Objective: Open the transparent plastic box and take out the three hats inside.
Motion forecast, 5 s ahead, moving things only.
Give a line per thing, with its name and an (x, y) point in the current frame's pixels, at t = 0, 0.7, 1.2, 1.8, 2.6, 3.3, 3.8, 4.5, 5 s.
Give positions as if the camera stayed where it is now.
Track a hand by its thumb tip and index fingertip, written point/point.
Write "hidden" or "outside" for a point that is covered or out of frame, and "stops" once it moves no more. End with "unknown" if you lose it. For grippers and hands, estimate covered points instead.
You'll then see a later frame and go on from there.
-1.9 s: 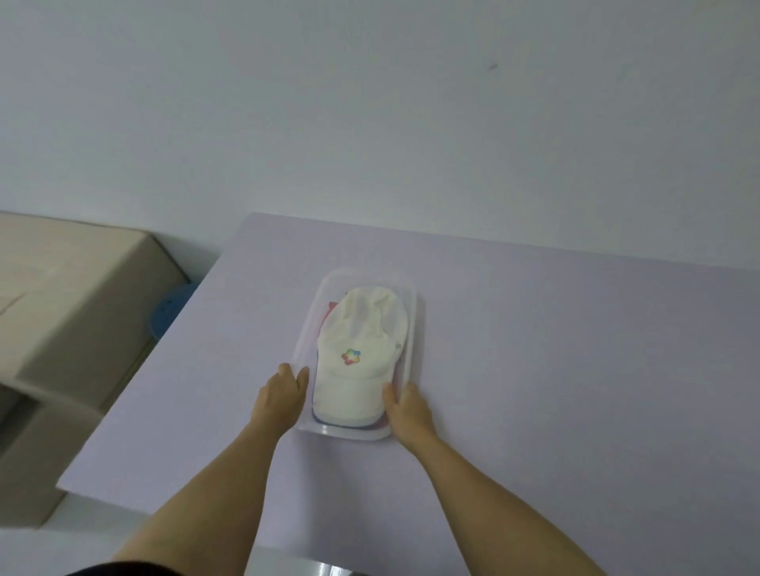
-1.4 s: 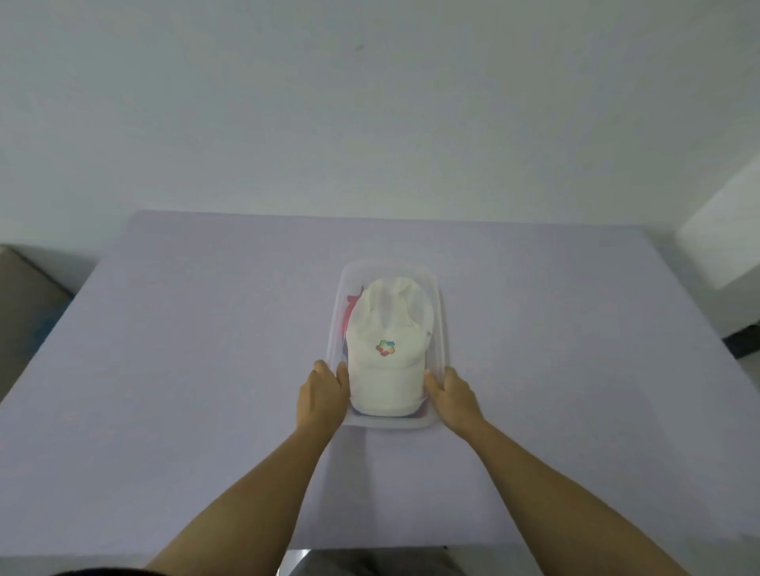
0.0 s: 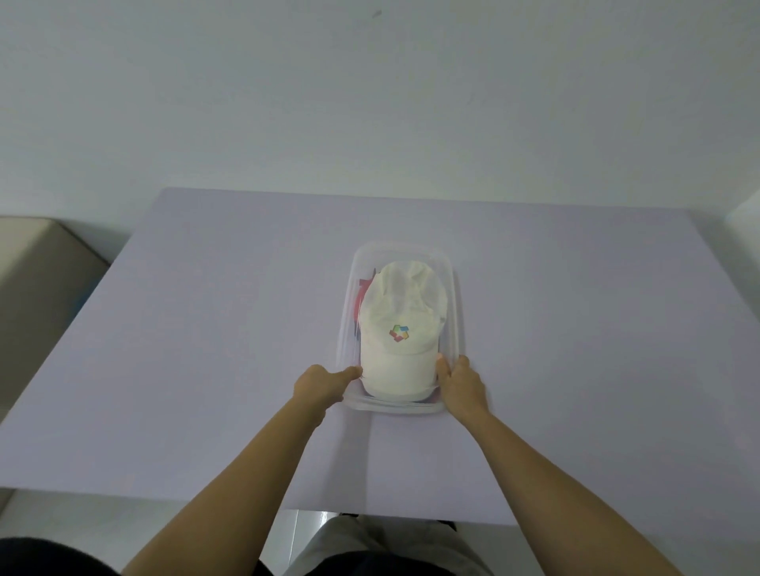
transparent plastic lid: (399, 328) (362, 281) (294, 323) (298, 331) stops
white cap with colorful logo: (401, 331) (401, 331) (401, 331) (401, 331) (395, 301) (510, 296) (505, 262) stops
red cap with black patch: hidden (359, 301) (359, 301) (359, 301) (359, 301) (359, 301) (359, 301) (398, 322) (406, 281)
left hand: (358, 367)/(338, 386) (299, 328)/(289, 316) (243, 360)/(240, 346) (257, 361)/(236, 342) (345, 343)/(336, 314) (341, 343)/(337, 316) (342, 343)/(336, 314) (345, 341)/(337, 315) (355, 276)/(383, 293)
right hand: (443, 355)/(450, 367) (447, 366)/(459, 348) (448, 373)/(460, 343) (430, 374)/(428, 319) (413, 345)/(396, 302) (530, 345)/(512, 305) (472, 307)/(455, 276) (404, 369)/(386, 324) (449, 329)/(419, 309)

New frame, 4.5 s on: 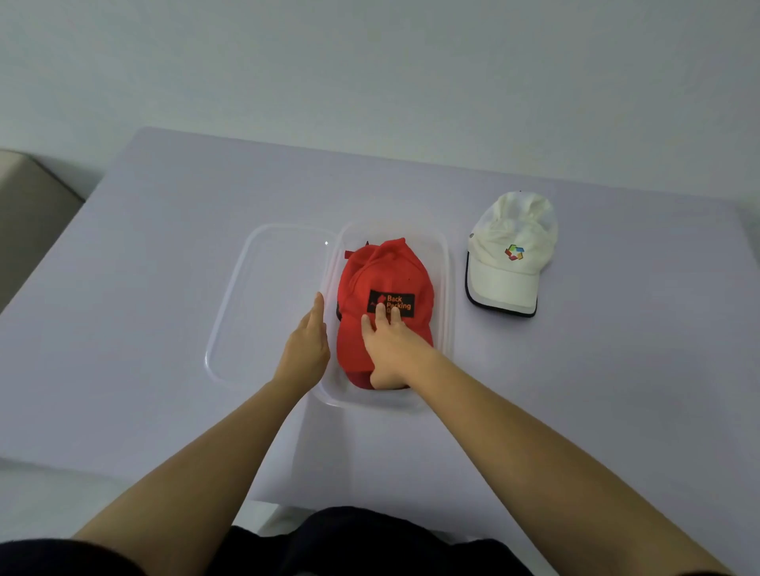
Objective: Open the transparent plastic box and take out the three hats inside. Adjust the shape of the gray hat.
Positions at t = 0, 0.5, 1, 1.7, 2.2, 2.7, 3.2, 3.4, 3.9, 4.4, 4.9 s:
red cap with black patch: (384, 308) (394, 264) (569, 324) (634, 379) stops
gray cap with maroon brim: hidden (383, 341) (383, 341) (383, 341) (383, 341) (378, 330) (387, 294) (427, 293) (540, 402) (518, 387) (522, 386)
left hand: (321, 325)/(316, 293) (333, 255)/(366, 276) (532, 286)/(532, 281) (614, 384)/(590, 352) (483, 291)/(464, 258) (363, 327)/(351, 320) (352, 272)/(359, 281) (384, 259)/(391, 265) (514, 369)/(495, 365) (487, 385)/(470, 367) (520, 475)/(535, 414)
right hand: (383, 363)/(369, 310) (435, 331)/(404, 301) (609, 376)/(639, 347) (658, 402)/(681, 384) (545, 328)/(555, 300) (390, 327)/(415, 295) (399, 268)/(423, 241) (472, 263)/(495, 245) (572, 367)/(581, 367) (530, 367)/(551, 363) (571, 445)/(575, 391)

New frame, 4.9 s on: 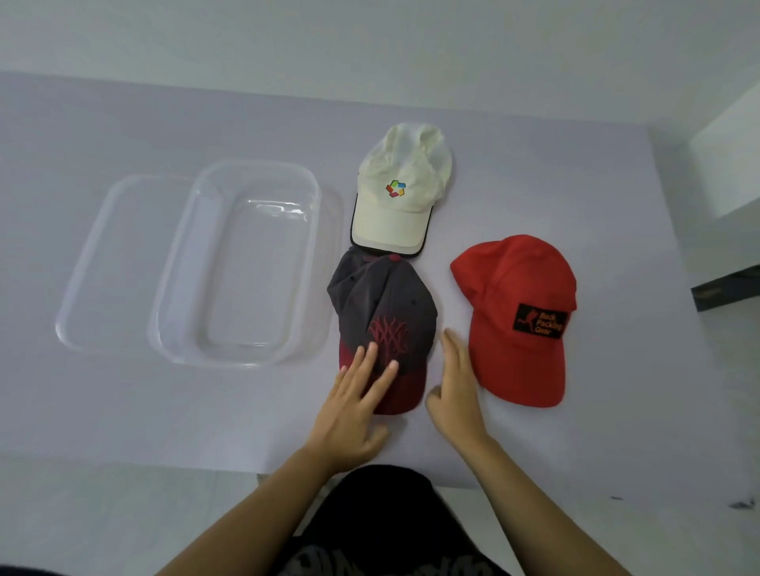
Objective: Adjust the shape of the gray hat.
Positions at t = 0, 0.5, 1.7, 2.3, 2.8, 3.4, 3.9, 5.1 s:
left hand: (382, 416)/(392, 355) (369, 392)/(383, 363) (380, 366)/(388, 344) (378, 371)/(386, 344) (367, 357)/(383, 330) (358, 357)/(372, 324) (369, 387)/(369, 315) (330, 293)/(360, 287)
right hand: (439, 383)/(445, 330) (419, 401)/(426, 367) (407, 370)/(417, 322) (408, 380)/(412, 325) (419, 378)/(424, 320) (421, 382)/(433, 320) (421, 390)/(435, 326) (470, 299)/(440, 279)

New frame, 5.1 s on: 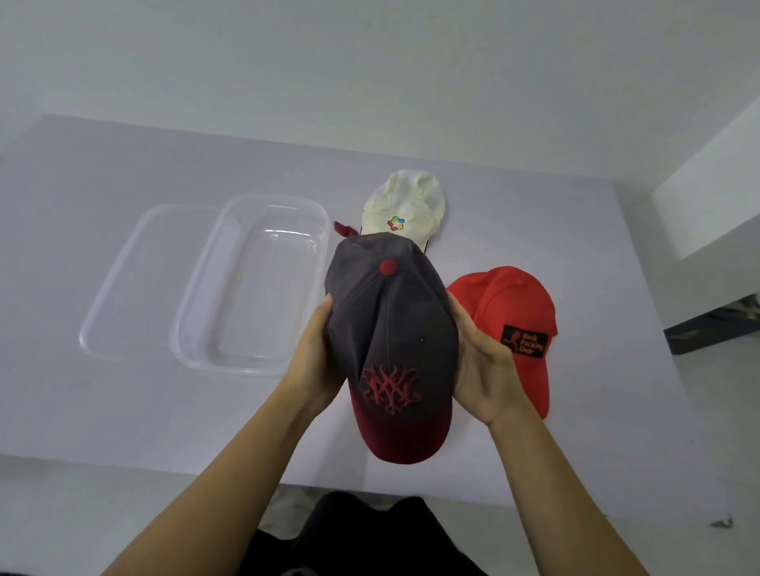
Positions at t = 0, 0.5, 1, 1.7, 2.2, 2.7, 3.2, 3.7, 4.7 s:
gray cap with maroon brim: (393, 343) (406, 354) (408, 360) (403, 362) (392, 363) (384, 362) (390, 350) (395, 347) (397, 352)
left hand: (339, 303)/(364, 300) (336, 301)/(360, 299) (354, 320)/(376, 301) (351, 318)/(358, 332) (343, 313)/(346, 323) (352, 315)/(366, 307) (363, 294)/(370, 302) (369, 286)/(372, 299) (373, 288)/(372, 306)
right hand: (458, 308)/(434, 295) (486, 310)/(462, 295) (471, 311)/(457, 299) (468, 319)/(464, 339) (446, 308)/(431, 322) (434, 309)/(432, 307) (431, 317)/(421, 319) (420, 298)/(416, 286) (412, 291)/(409, 307)

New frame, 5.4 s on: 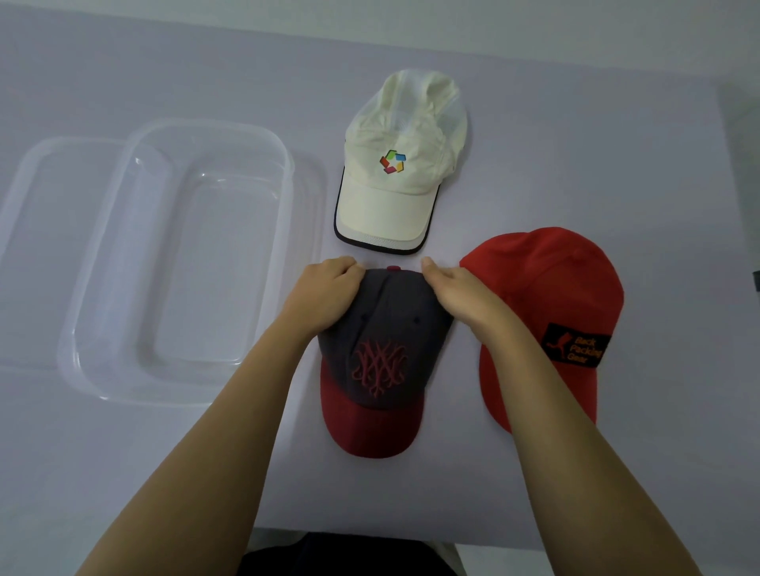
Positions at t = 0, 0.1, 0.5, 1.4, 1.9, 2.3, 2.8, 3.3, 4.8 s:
left hand: (357, 261)/(346, 287) (358, 258)/(347, 285) (372, 259)/(362, 287) (343, 264)/(334, 288) (327, 259)/(341, 259) (314, 290)/(333, 301) (319, 284)/(339, 300) (322, 279)/(338, 311) (340, 279)/(347, 294)
right hand: (419, 257)/(412, 289) (422, 259)/(409, 286) (408, 261)/(402, 290) (438, 267)/(430, 295) (444, 277)/(435, 295) (446, 296)/(432, 306) (449, 299)/(431, 314) (465, 297)/(454, 288) (422, 287)/(414, 294)

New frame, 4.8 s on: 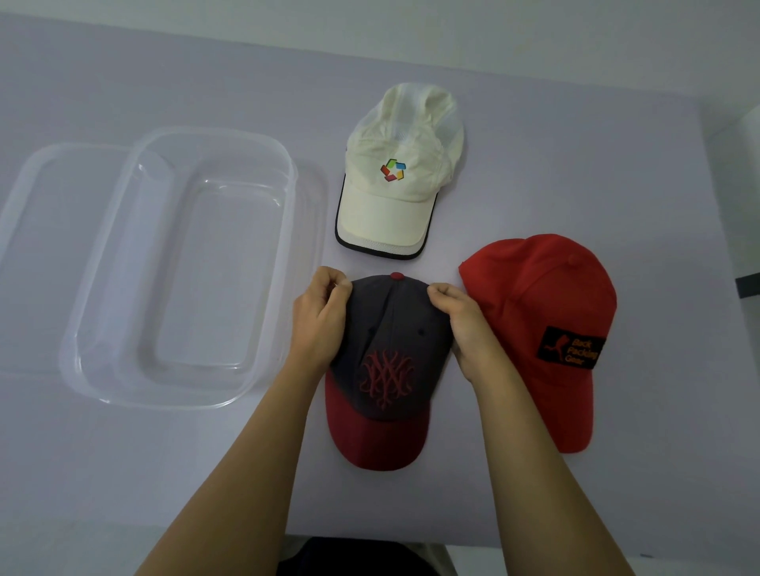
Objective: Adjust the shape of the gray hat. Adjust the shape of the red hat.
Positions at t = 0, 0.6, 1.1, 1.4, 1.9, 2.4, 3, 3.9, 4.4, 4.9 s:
red cap with black patch: (544, 336) (544, 336) (544, 336) (544, 336) (544, 336) (544, 336) (558, 345) (583, 339) (589, 345) (565, 342)
gray cap with maroon brim: (385, 368) (382, 365) (384, 362) (383, 360) (380, 351) stops
left hand: (342, 283)/(349, 298) (336, 277)/(340, 294) (316, 288)/(314, 264) (329, 332)/(309, 302) (336, 337)/(299, 300) (506, 408)/(501, 348) (511, 420)/(541, 374) (532, 385)/(530, 327) (557, 392)/(563, 329) (536, 399)/(549, 342)
right hand: (422, 291)/(414, 298) (422, 287)/(407, 300) (490, 307)/(478, 286) (449, 344)/(449, 318) (462, 335)/(469, 305) (576, 446)/(620, 391) (567, 418)/(617, 390) (611, 419)/(636, 377) (620, 427)/(645, 375) (572, 416)/(595, 378)

